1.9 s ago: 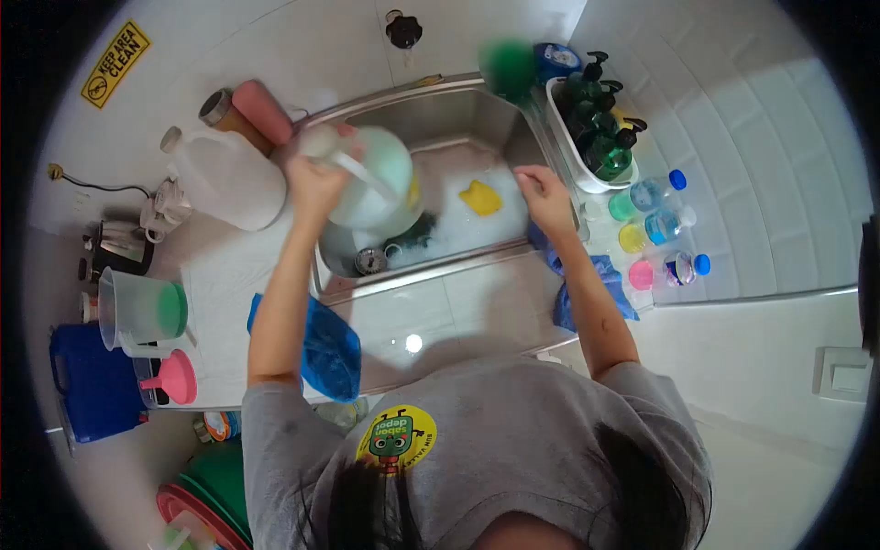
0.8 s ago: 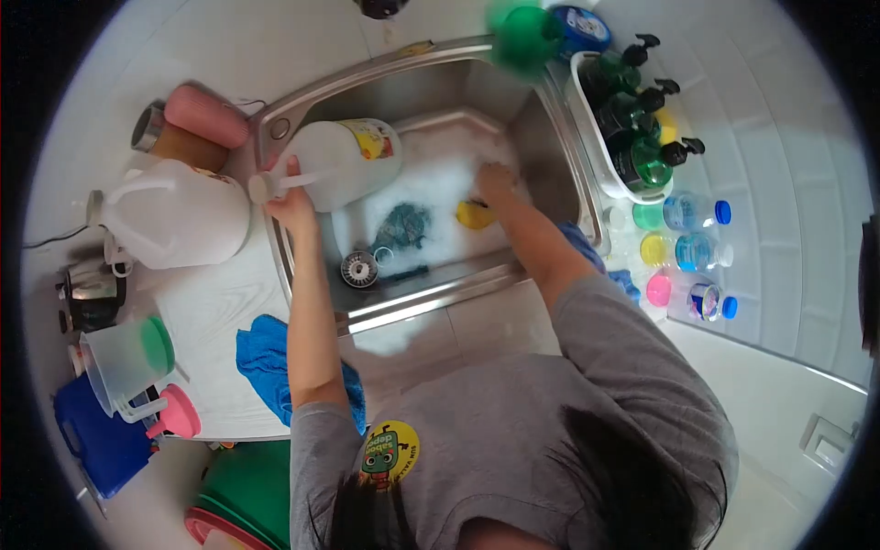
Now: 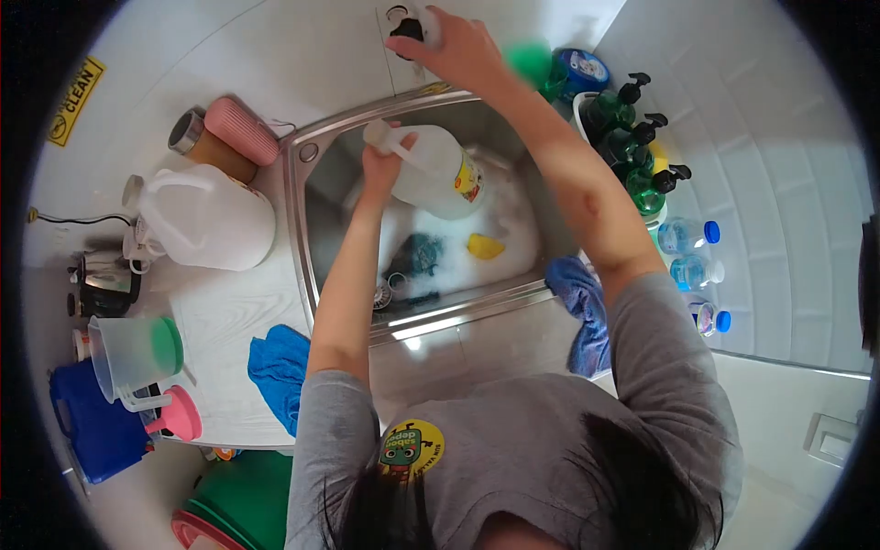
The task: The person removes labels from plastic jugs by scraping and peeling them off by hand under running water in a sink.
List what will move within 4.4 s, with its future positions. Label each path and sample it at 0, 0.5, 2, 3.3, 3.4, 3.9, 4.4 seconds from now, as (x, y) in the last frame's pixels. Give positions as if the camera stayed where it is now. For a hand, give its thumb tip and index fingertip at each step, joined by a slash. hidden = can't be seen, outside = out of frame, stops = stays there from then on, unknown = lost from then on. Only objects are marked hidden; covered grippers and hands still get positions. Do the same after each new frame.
white plastic jug with yellow label: (435, 169) (444, 169) (408, 187) stops
small metal scraping knife: (426, 23) (381, 32) (436, 167) (438, 164) (452, 154) stops
left hand: (410, 137)/(396, 125) (437, 134)/(426, 119) (367, 200)/(352, 198) (382, 209)/(359, 190) stops
right hand: (398, 38)/(415, 9) (403, 56)/(406, 26) (440, 195)/(430, 179) (446, 180)/(434, 168) (459, 171)/(449, 161) (455, 166)/(444, 156) (446, 165)/(440, 154)

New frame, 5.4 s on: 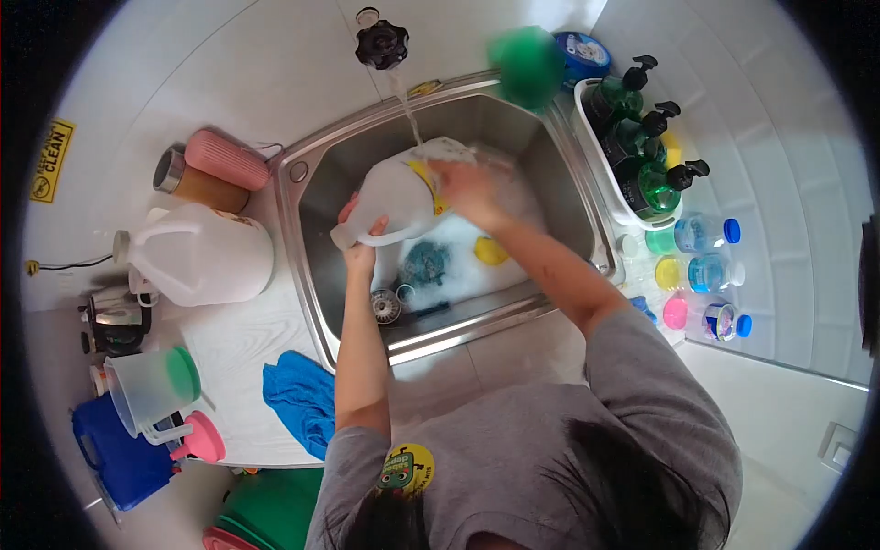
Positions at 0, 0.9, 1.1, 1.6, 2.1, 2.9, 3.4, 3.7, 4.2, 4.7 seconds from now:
small metal scraping knife: (428, 162) (431, 165) (442, 153) (453, 156) (449, 164) (427, 179) (431, 178) (432, 172) (410, 181) (431, 179)
left hand: (385, 222)/(359, 200) (388, 217)/(360, 198) (381, 226)/(355, 206) (377, 218)/(351, 202) (361, 218)/(343, 214) (367, 212)/(356, 211) (371, 215)/(372, 211) (365, 216)/(366, 210) (376, 216)/(372, 213) (374, 216)/(371, 210)
right hand: (448, 180)/(438, 165) (448, 176)/(432, 157) (435, 191)/(418, 175) (441, 184)/(428, 165) (442, 190)/(429, 171) (456, 171)/(447, 151) (462, 174)/(456, 155) (453, 185)/(447, 167) (435, 191)/(424, 181) (448, 182)/(444, 172)

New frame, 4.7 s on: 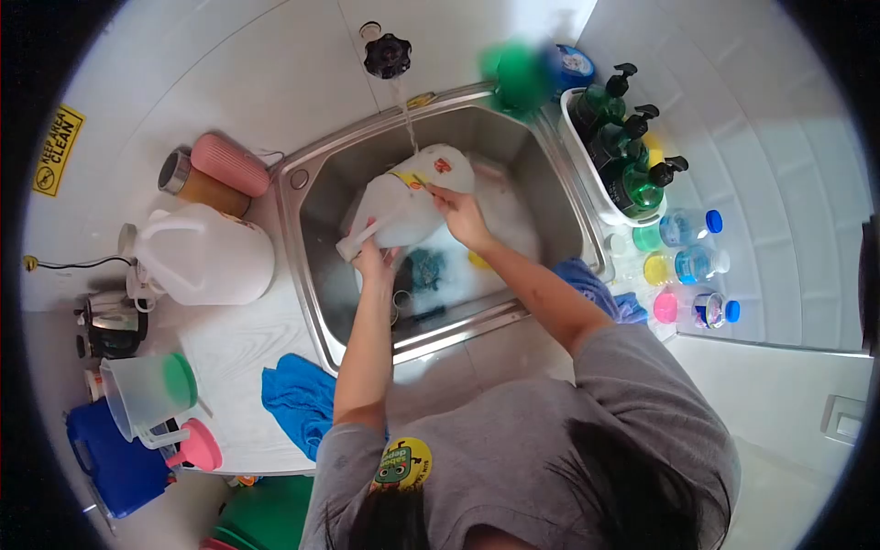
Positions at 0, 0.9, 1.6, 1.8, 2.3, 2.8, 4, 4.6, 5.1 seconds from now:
small metal scraping knife: (426, 187) (451, 180) (431, 173) (430, 171) (427, 166) (420, 178) (425, 179) (410, 177) (410, 178)
left hand: (373, 221)/(369, 217) (361, 226)/(354, 223) (363, 240)/(346, 237) (371, 238)/(352, 236) (382, 227)/(355, 221) (389, 233)/(360, 220) (391, 234)/(359, 218) (401, 242)/(376, 220) (393, 237)/(367, 213)
right hand: (443, 189)/(438, 180) (448, 197)/(442, 189) (430, 208)/(423, 196) (444, 191)/(438, 176) (445, 181)/(432, 168) (438, 191)/(427, 179) (450, 183)/(437, 172) (436, 185)/(423, 172) (441, 187)/(425, 172)

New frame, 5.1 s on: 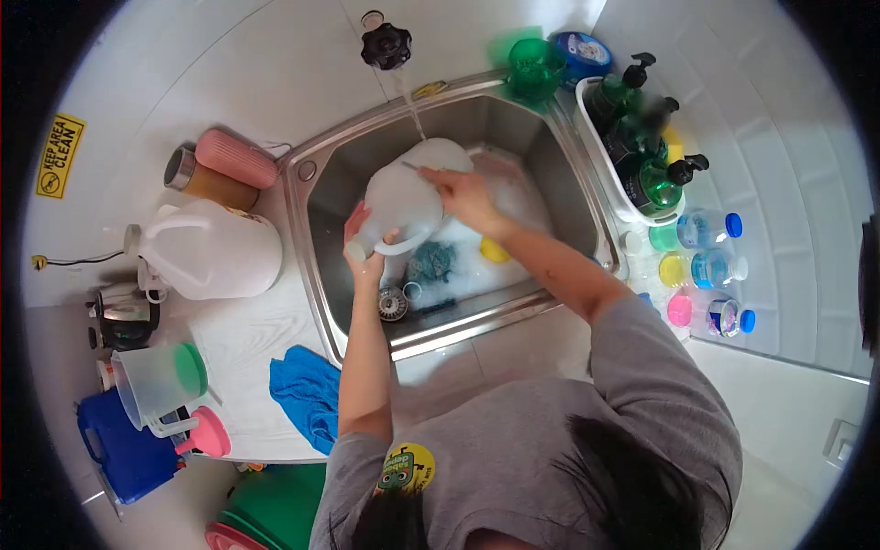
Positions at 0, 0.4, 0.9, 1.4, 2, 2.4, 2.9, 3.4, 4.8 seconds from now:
small metal scraping knife: (418, 169) (418, 165) (433, 160) (453, 163) (411, 179) (455, 153) (460, 164) (456, 163) (416, 160)
left hand: (401, 230)/(373, 205) (399, 226)/(368, 205) (396, 226)/(367, 209) (382, 223)/(351, 215) (370, 228)/(351, 226) (374, 225)/(357, 217) (371, 227)/(358, 219) (380, 227)/(361, 218) (396, 226)/(373, 213)
right hand: (450, 179)/(434, 164) (447, 171)/(433, 157) (461, 173)/(446, 155) (470, 173)/(460, 154) (443, 187)/(431, 171) (463, 171)/(453, 155) (472, 183)/(462, 167) (468, 182)/(457, 164) (449, 179)/(431, 164)

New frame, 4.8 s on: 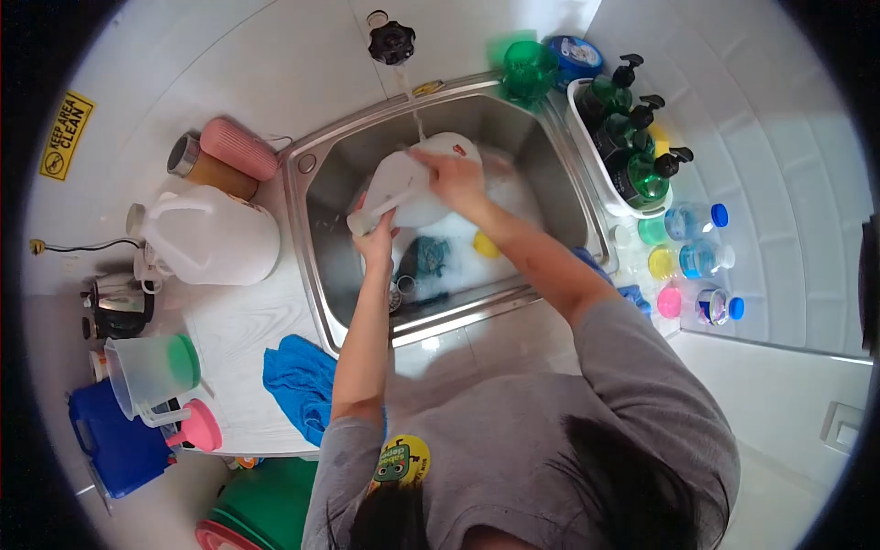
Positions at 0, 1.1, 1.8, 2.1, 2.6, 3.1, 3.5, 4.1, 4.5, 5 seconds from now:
small metal scraping knife: (414, 154) (421, 159) (427, 159) (434, 161) (427, 157) (421, 151) (413, 158) (446, 155) (412, 171) (427, 160)
right hand: (445, 173)/(428, 158) (448, 171)/(433, 161) (459, 165)/(446, 155) (449, 186)/(432, 175) (434, 183)/(418, 165) (433, 171)/(418, 157) (437, 165)/(425, 151) (448, 183)/(436, 162) (449, 172)/(439, 153) (453, 168)/(446, 152)

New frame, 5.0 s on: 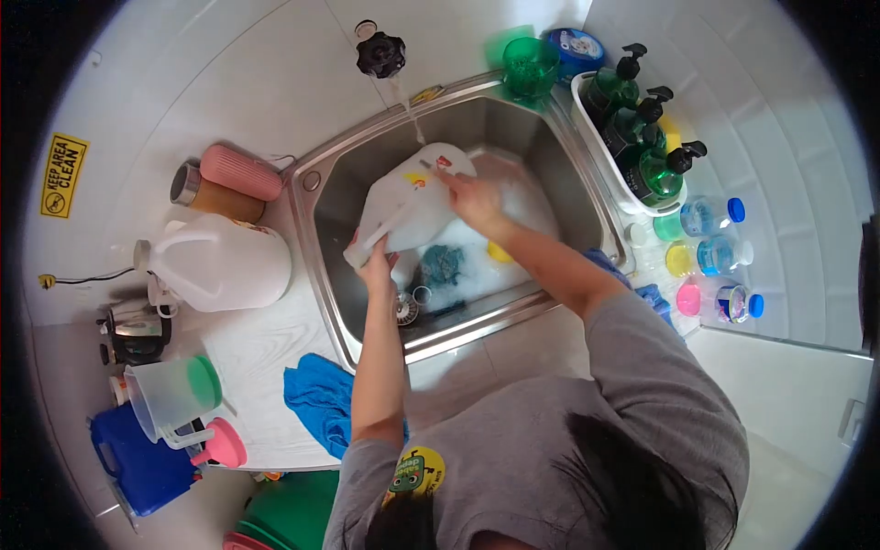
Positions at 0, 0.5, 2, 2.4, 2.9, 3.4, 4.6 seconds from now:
small metal scraping knife: (433, 169) (426, 171) (431, 175) (450, 154) (463, 153) (461, 162) (438, 176)
left hand: (389, 234)/(368, 230) (382, 234)/(374, 233) (402, 225)/(377, 215) (396, 228)/(373, 221) (395, 229)/(370, 222) (393, 229)/(367, 219) (378, 247)/(353, 238)
right hand: (460, 175)/(452, 159) (459, 171)/(450, 157) (468, 176)/(453, 157) (467, 171)/(453, 153) (474, 169)/(462, 152) (480, 177)/(465, 161) (452, 201)/(437, 188)

